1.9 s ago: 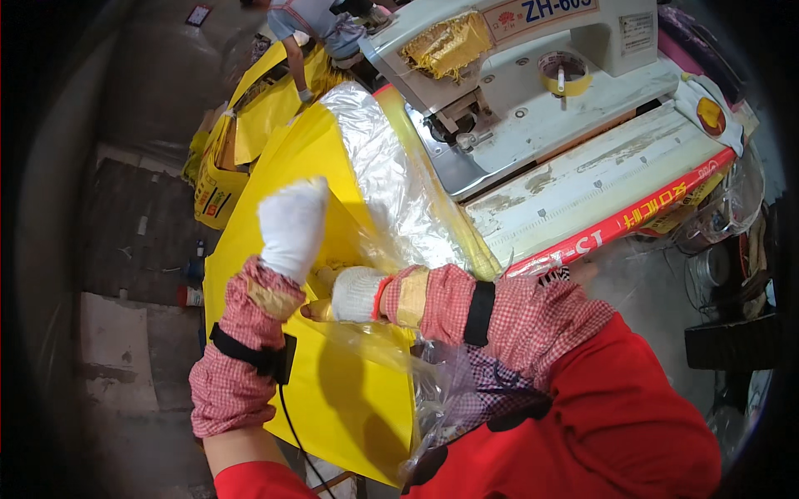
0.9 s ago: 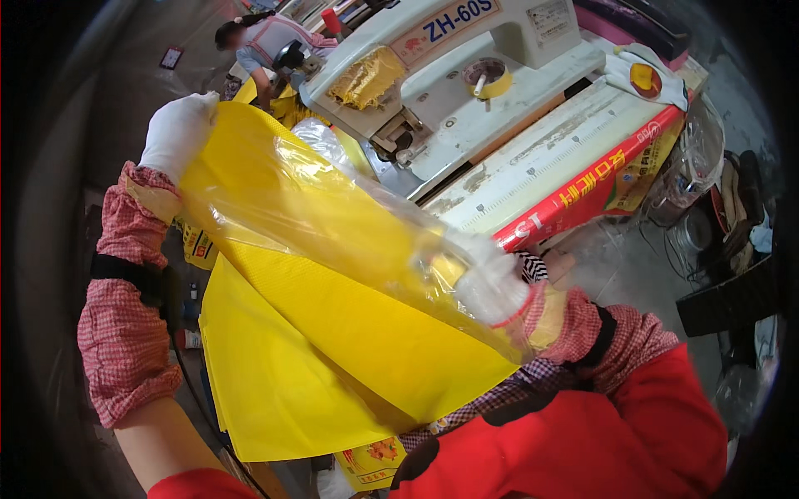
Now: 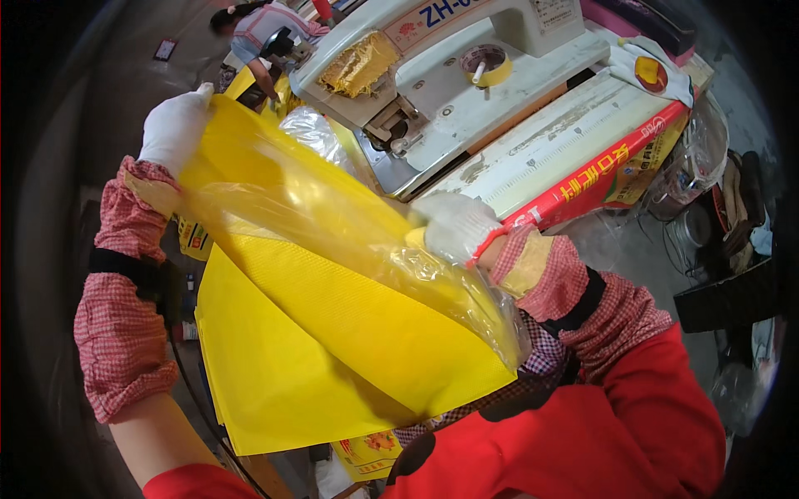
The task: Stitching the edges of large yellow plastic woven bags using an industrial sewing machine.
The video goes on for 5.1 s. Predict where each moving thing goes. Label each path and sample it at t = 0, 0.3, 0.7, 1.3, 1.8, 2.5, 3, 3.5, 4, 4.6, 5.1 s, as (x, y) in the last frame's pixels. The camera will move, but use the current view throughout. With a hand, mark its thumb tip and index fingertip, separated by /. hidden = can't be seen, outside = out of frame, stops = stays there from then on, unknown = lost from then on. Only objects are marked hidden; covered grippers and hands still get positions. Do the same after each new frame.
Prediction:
yellow woven bag with clear liner: (337, 281) (298, 276) (410, 294) (397, 283) (353, 238) (365, 293) (372, 292) (375, 299) (377, 283) (355, 229) (363, 267)
left hand: (205, 99)/(199, 106) (228, 100)/(223, 102) (355, 152)/(359, 146) (370, 165)/(370, 160) (299, 97)/(305, 86) (475, 247)/(481, 175) (467, 253)/(529, 182) (501, 251)/(549, 228) (455, 266)/(521, 216) (361, 369)/(317, 335) (470, 458)/(460, 443)
right hand: (416, 240)/(420, 224) (333, 289)/(332, 275) (508, 305)/(498, 297) (516, 310)/(508, 292) (426, 206)/(426, 196) (431, 181)/(426, 176) (445, 184)/(437, 179) (434, 183)/(424, 176) (431, 189)/(419, 181) (406, 195)/(391, 190) (436, 294)/(437, 284)

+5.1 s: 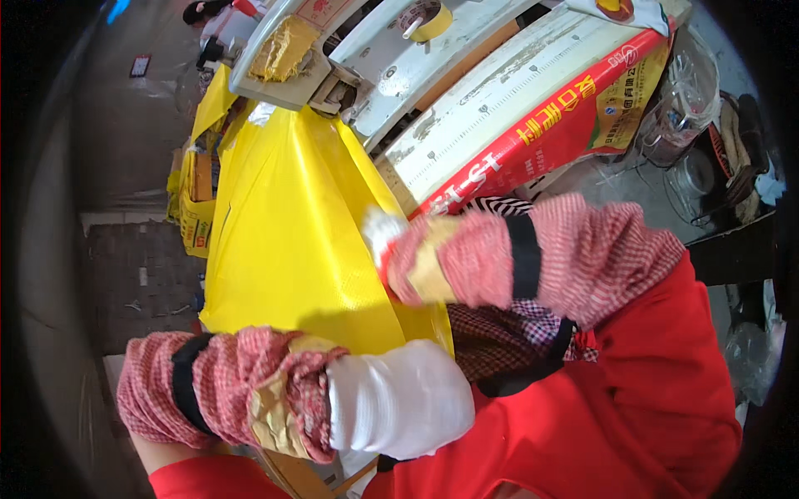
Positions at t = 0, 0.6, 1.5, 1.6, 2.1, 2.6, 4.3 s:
yellow woven bag with clear liner: (306, 237) (304, 249) (276, 204) (276, 200) (290, 206) (250, 142) (232, 151)
left hand: (432, 433)/(419, 416) (418, 427)/(409, 413) (358, 382)/(351, 363) (403, 377)/(389, 359) (418, 365)/(406, 342) (363, 260)/(338, 244) (324, 176)/(322, 174)
right hand: (394, 257)/(395, 247) (381, 185)/(386, 172) (357, 194)/(363, 186) (390, 236)/(392, 228) (367, 183)/(379, 170) (389, 188)/(372, 196) (336, 170)/(331, 167)

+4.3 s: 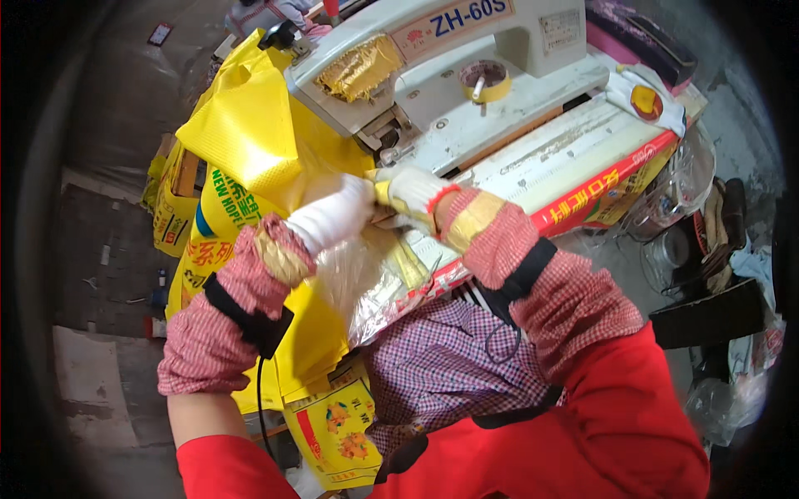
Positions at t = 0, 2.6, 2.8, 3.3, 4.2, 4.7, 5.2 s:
yellow woven bag with clear liner: (256, 156) (278, 373) (277, 414) (324, 449) (367, 431) stops
left hand: (345, 209)/(343, 207) (249, 487)/(251, 474) outside outside (459, 485)/(467, 485) (454, 471)/(457, 470) (382, 460)/(373, 467)
right hand: (366, 208)/(357, 202) (333, 209)/(330, 211) (298, 329)/(297, 317) (321, 367)/(343, 357) (370, 352)/(382, 350) (378, 360)/(389, 355) (334, 446)/(324, 441)

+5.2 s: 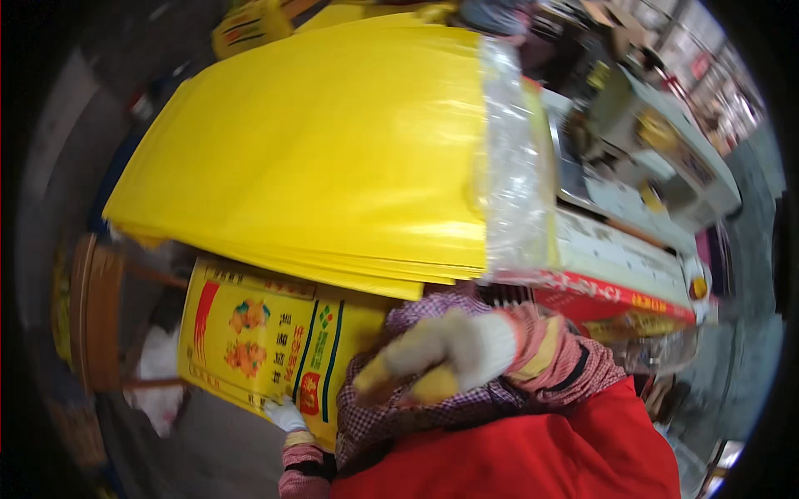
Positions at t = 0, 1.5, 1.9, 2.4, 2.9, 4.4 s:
yellow woven bag with clear liner: (275, 349) (305, 402) stops
yellow woven bag with clear liner: (331, 156) (311, 227) (291, 229) (300, 169) (356, 160) (416, 270)
left hand: (287, 394)/(271, 396) (500, 132)/(547, 97) (490, 143)/(489, 142) (502, 1)/(496, 2) outside (544, 130)/(548, 130)
right hand: (416, 384)/(379, 369) (454, 50)/(448, 30) (413, 164)/(398, 137) (363, 185)/(352, 193) (496, 267)/(485, 255) (567, 335)/(555, 322)

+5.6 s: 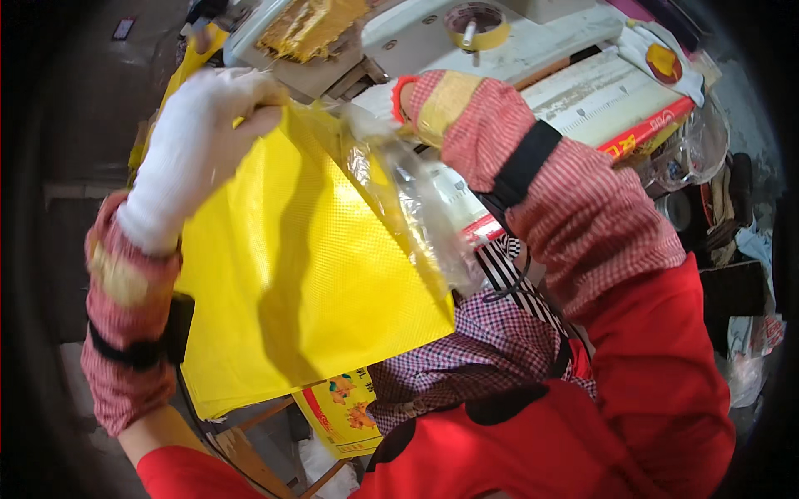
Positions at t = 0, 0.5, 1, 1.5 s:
yellow woven bag with clear liner: (312, 256) (291, 280) (283, 257) (310, 287)
left hand: (267, 119)/(268, 101) (391, 301)/(411, 286) (299, 452)/(289, 439) (437, 453)/(436, 439)
right hand: (355, 141)/(355, 140) (350, 164)/(347, 155) (325, 162)/(319, 155) (393, 314)/(368, 281)

